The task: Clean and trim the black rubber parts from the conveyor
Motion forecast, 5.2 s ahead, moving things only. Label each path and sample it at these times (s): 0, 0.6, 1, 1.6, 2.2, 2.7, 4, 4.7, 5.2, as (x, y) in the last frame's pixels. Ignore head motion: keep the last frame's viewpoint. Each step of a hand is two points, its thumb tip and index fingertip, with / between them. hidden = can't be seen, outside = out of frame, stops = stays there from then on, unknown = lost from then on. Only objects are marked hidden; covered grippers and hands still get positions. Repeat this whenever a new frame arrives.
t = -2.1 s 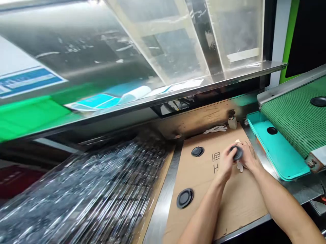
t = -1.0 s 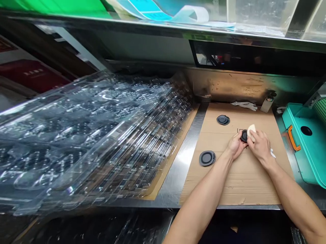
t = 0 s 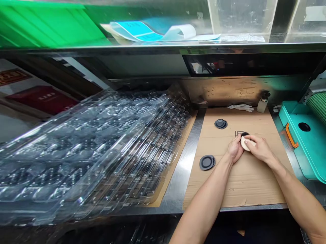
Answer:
cream half-round sponge: (245, 143) (260, 130) (266, 135) (269, 137) (269, 137) (269, 137) (269, 137) (268, 134) (239, 141)
white glove used as a wiping rag: (266, 150) (266, 150) (266, 150) (246, 150) (251, 148) (255, 143) (255, 149) (269, 161) (269, 161)
left hand: (241, 133)/(247, 133) (239, 132)/(248, 134) (236, 132)/(244, 131) (241, 134)/(249, 133) (241, 134)/(248, 135) (243, 135)/(249, 135) (243, 137)/(249, 134) (233, 132)/(239, 128) (234, 132)/(243, 131)
right hand: (247, 140)/(245, 136) (260, 130)/(259, 126) (260, 139)/(263, 139) (246, 142)/(243, 141) (248, 141)/(246, 142) (253, 136)/(252, 137) (247, 140)/(245, 141) (257, 137)/(259, 138) (241, 144)/(239, 138)

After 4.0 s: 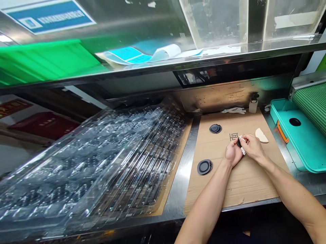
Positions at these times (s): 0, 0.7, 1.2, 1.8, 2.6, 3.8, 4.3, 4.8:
black oval rubber part: (239, 142) (233, 138) (236, 139) (234, 140) (231, 141) (240, 149) (240, 145) (240, 142)
cream half-round sponge: (261, 136) (260, 132) (233, 143) (251, 134) hidden (251, 133) stops
white glove used as a wiping rag: (243, 148) (252, 161) stops
small trimming blade: hidden hidden hidden hidden (246, 135) (244, 142) (246, 139) (248, 138)
left hand: (237, 138)/(243, 135) (227, 135)/(233, 131) (228, 135)/(236, 132) (230, 137)/(234, 132) (224, 136)/(238, 133) (233, 135)/(245, 149) (239, 137)/(242, 138) (248, 145)/(242, 135)
right hand: (241, 141)/(240, 143) (250, 137)/(253, 138) (236, 145)/(234, 139) (250, 137)/(251, 134) (245, 136)/(243, 137) (241, 143)/(239, 143) (246, 140)/(245, 140) (245, 134)/(244, 136)

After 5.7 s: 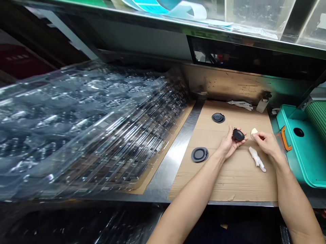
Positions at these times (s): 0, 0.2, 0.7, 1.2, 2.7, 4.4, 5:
black oval rubber part: (238, 135) (236, 135) (237, 132) (238, 137) (240, 146) hidden (199, 156)
black oval rubber part: hidden hidden hidden hidden hidden outside (236, 136)
cream half-round sponge: (255, 133) (254, 134) (237, 136) (257, 131) (258, 130) hidden (252, 133)
left hand: (234, 125)/(241, 130) (228, 126)/(241, 130) (233, 128)/(241, 130) (232, 130)/(241, 131) (246, 150)/(244, 139) outside (233, 129)/(241, 129)
right hand: (254, 135)/(253, 139) (252, 135)/(253, 130) (235, 144)/(230, 138) (255, 135)/(253, 133) (256, 134)/(256, 131) unknown

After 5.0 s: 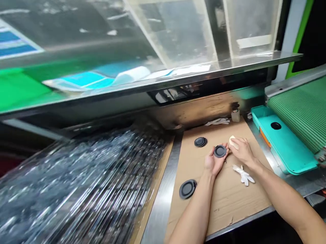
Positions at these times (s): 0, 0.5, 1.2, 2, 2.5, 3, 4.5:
cream half-round sponge: (233, 142) (215, 148) (218, 154) (220, 149) hidden hidden (234, 144)
white glove used as a wiping rag: (244, 176) (244, 176) (244, 176) (244, 176) (244, 176) (244, 176) (231, 158)
right hand: (231, 146)/(230, 142) (223, 153)/(221, 147) (225, 157)/(223, 148) (225, 149)/(227, 144) unknown

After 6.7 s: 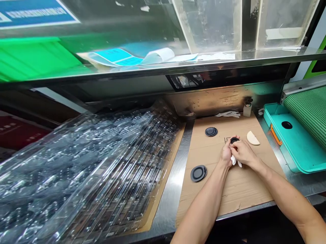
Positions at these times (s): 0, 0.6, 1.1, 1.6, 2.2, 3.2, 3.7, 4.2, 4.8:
black oval rubber part: (235, 141) (225, 142) (227, 142) (227, 142) (233, 148) (235, 150) (237, 152) (232, 148) (187, 174)
cream half-round sponge: (253, 138) (253, 138) (240, 134) (248, 135) (256, 138) (256, 138) (256, 138) (253, 138) (251, 138)
white glove used as a wiping rag: (236, 160) (254, 154) stops
left hand: (230, 138)/(235, 136) (218, 137)/(227, 133) (220, 136)/(232, 137) (218, 134)/(230, 136) (229, 135)/(238, 143) (234, 137)/(242, 151) (234, 137)/(240, 150) (226, 137)/(237, 144) (197, 163)/(189, 159)
right hand: (233, 148)/(232, 151) (244, 139)/(247, 144) (241, 138)/(239, 133) (245, 138)/(247, 137) (240, 142)/(238, 143) (241, 144)/(240, 146) (239, 144)/(239, 146) (248, 136)/(249, 137) (249, 137)/(249, 133)

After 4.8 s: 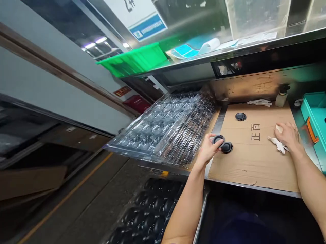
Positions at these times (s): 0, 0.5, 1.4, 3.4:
black oval rubber part: (219, 140) (229, 146) (231, 136) (238, 138)
left hand: (226, 139)/(220, 134) (232, 148)/(227, 136) (232, 141)/(234, 132) (287, 125)/(285, 119)

